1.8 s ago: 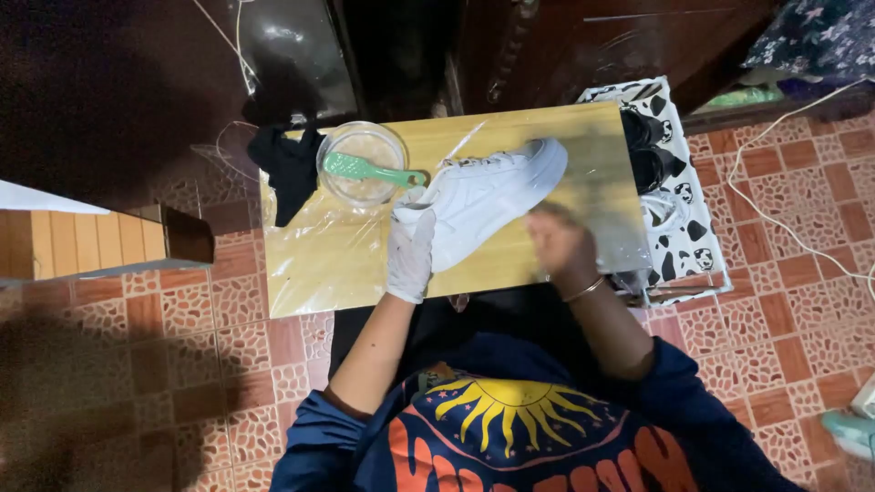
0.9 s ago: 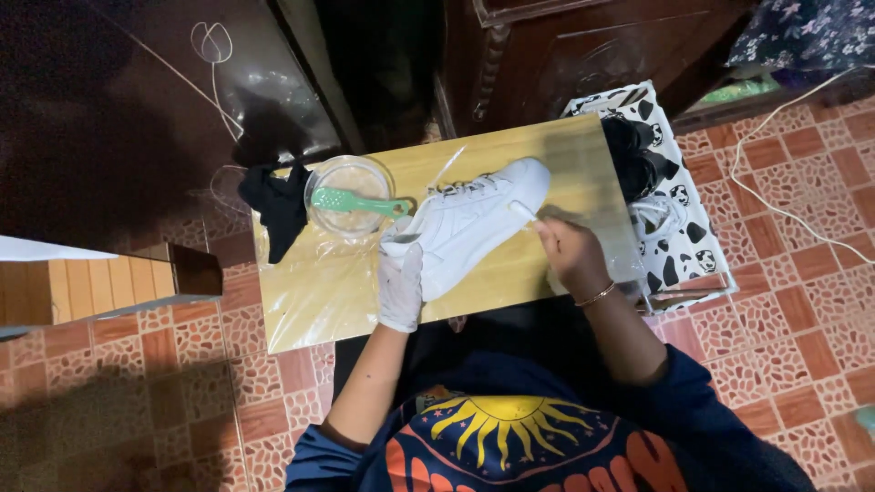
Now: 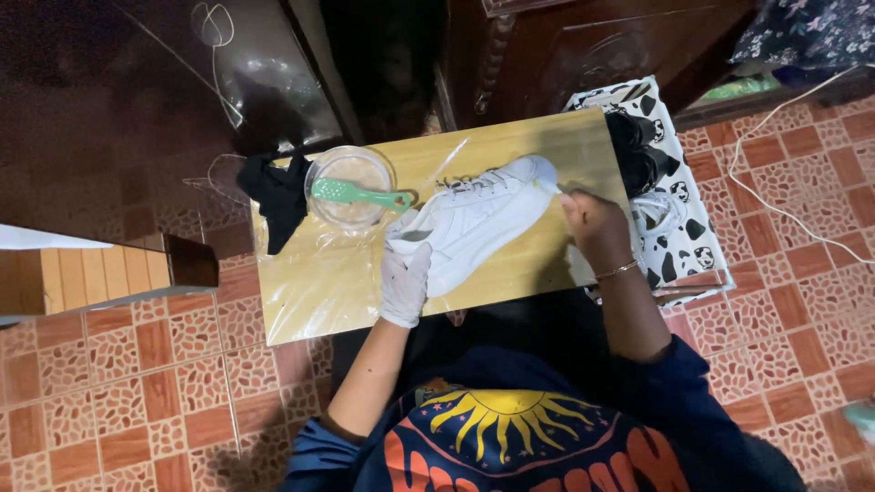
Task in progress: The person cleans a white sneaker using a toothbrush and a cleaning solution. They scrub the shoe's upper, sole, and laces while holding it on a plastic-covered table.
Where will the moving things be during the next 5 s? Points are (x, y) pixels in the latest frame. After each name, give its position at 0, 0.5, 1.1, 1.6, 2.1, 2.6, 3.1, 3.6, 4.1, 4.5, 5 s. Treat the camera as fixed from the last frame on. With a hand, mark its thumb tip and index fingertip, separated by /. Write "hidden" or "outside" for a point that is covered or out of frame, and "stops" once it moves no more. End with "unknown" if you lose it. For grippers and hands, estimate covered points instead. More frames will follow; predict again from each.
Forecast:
white sneaker: (473, 219) (470, 215) (472, 217) (474, 216) (474, 218) (477, 220) (477, 223) (477, 224) (497, 246) (507, 244) (517, 255)
white and yellow toothbrush: (565, 198) (531, 229) (473, 279) (478, 252) (468, 264) (484, 249) (481, 264) (471, 278) (573, 275) (590, 255) (646, 239)
left hand: (426, 235)/(407, 210) (426, 235)/(407, 210) (425, 235)/(408, 211) (422, 237)/(405, 214) (428, 238)/(406, 212) (414, 236)/(413, 209) (415, 227)/(411, 206) (412, 228)/(412, 208) (471, 303)/(450, 243) (483, 316)/(473, 302) (520, 235)/(505, 226)
right hand: (560, 198)/(568, 209) (526, 236)/(536, 240) (469, 282)/(484, 283) (471, 258)/(486, 259) (465, 272)/(484, 273) (473, 255)/(486, 259) (476, 279)/(489, 268) (466, 287)/(486, 281) (567, 281)/(567, 264) (585, 258)/(587, 239) (642, 247)/(641, 229)

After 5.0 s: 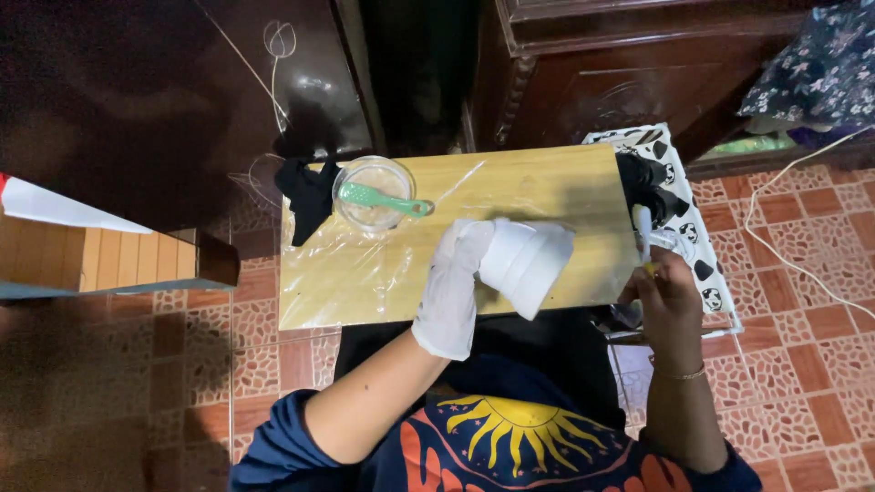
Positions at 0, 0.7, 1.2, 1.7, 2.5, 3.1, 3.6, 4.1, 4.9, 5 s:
white sneaker: (522, 262) (507, 248) (469, 252) (454, 251) (458, 251) (458, 241) (464, 252) (469, 258) (454, 269) (455, 269)
white and yellow toothbrush: (648, 265) (561, 295) (557, 284) (579, 239) (582, 244) (572, 236) (573, 242) (575, 238) (415, 182) (416, 183)
left hand: (526, 243)/(513, 236) (465, 267)/(475, 258) (388, 262)/(408, 251) (390, 273)/(387, 250) (415, 306)/(402, 239) (425, 262)/(412, 227) (428, 278)/(403, 237) (437, 308)/(411, 247) (431, 269)/(424, 241) (436, 267)/(431, 244)
right hand: (644, 273)/(644, 256) (554, 297)/(558, 286) (550, 286)/(557, 274) (576, 250)/(585, 241) (574, 248)/(588, 245) (567, 245)/(579, 237) (571, 250)/(578, 237) (570, 244)/(578, 235) (422, 183)/(406, 176) (426, 184)/(411, 181)

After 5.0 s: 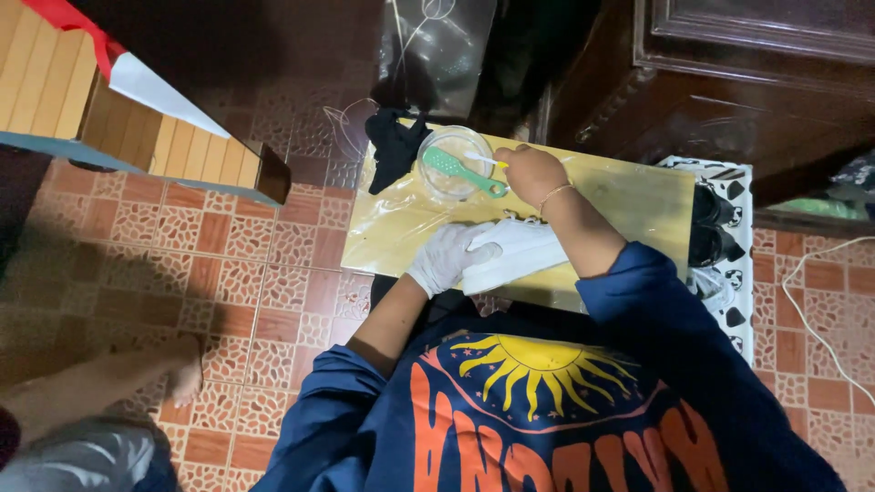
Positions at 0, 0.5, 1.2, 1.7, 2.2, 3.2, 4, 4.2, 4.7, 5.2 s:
white sneaker: (520, 254) (561, 230) (567, 233) (563, 233) (564, 231) (571, 229) (573, 224) (563, 227) stops
white and yellow toothbrush: (499, 163) (579, 300) (565, 289) (611, 259) (560, 278) (641, 240) (597, 258) (626, 240) (571, 278) (604, 257)
left hand: (504, 248)/(503, 225) (529, 237)/(522, 220) (532, 240)/(522, 225) (528, 240)/(521, 222) (526, 241)/(522, 220) (539, 239)/(531, 217) (541, 237)/(531, 215) (526, 234)/(515, 213) stops
right hand: (509, 166)/(494, 159) (581, 311)/(579, 293) (572, 311)/(560, 288) (616, 286)/(612, 261) (571, 307)/(572, 305) (644, 267)/(643, 257) (619, 289)/(599, 253) (634, 272)/(627, 244) (586, 304)/(571, 276) (605, 287)/(607, 285)

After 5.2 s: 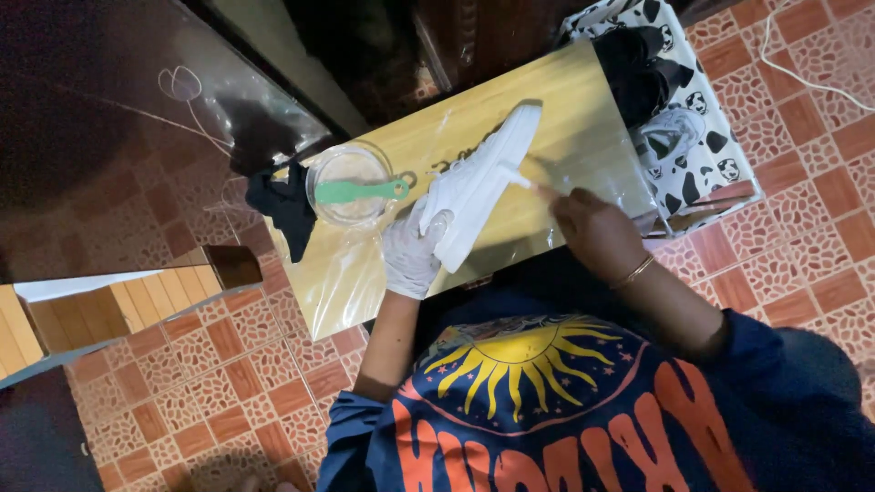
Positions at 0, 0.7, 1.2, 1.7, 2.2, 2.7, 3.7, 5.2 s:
white and yellow toothbrush: (537, 189) (522, 199) (487, 257) (559, 172) (533, 201) (480, 183) (507, 194) (498, 198)
right hand: (554, 219)/(556, 214) (535, 226)/(544, 223) (516, 272)/(494, 261) (565, 178)/(576, 177) (525, 208)/(545, 197) (476, 194)/(487, 171) (509, 196)/(527, 192) (498, 204)/(522, 191)

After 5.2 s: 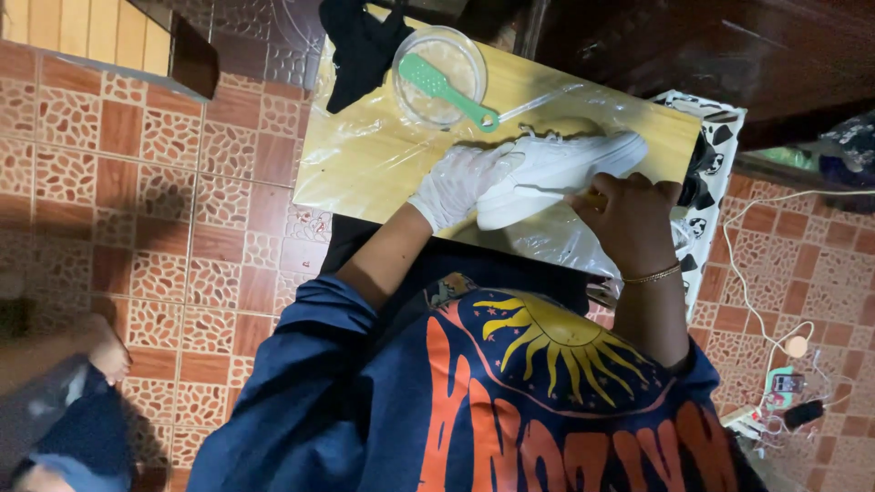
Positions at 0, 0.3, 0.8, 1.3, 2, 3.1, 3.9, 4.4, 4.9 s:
white and yellow toothbrush: (571, 195) (568, 202) (576, 205) (595, 199) (559, 206) (554, 212) (601, 187) (641, 169) (656, 166)
left hand: (519, 172)/(514, 158) (519, 170)/(516, 157) (521, 178)/(509, 171) (521, 179)/(502, 182) (512, 175)/(516, 156) (517, 167)/(517, 154) (518, 190)/(510, 176) (509, 185)/(496, 173) (519, 183)/(505, 174)
right hand: (570, 200)/(594, 204) (566, 204)/(587, 210) (566, 207)/(588, 214) (583, 202)/(609, 205) (548, 213)/(573, 213) (543, 216)/(562, 219) (603, 194)/(609, 207) (642, 175)/(646, 180) (656, 166)/(657, 178)

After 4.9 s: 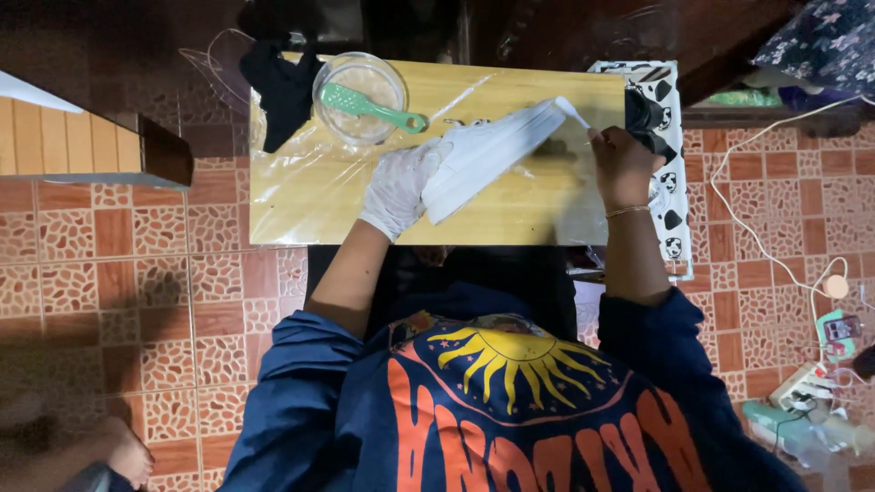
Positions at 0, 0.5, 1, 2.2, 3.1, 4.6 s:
white sneaker: (491, 156) (490, 159) (490, 159) (492, 157) (494, 157) (479, 170)
white and yellow toothbrush: (591, 130) (535, 183) (489, 207) (523, 192) (586, 150) (425, 85)
left hand: (449, 169)/(436, 165) (448, 162)/(445, 166) (450, 175)/(444, 156) (450, 176)/(450, 149) (451, 176)/(451, 147) (453, 167)/(446, 157)
right hand: (589, 128)/(597, 141) (524, 188)/(537, 187) (478, 212)/(492, 205) (514, 196)/(527, 193) (583, 158)/(593, 163) (442, 98)/(435, 82)

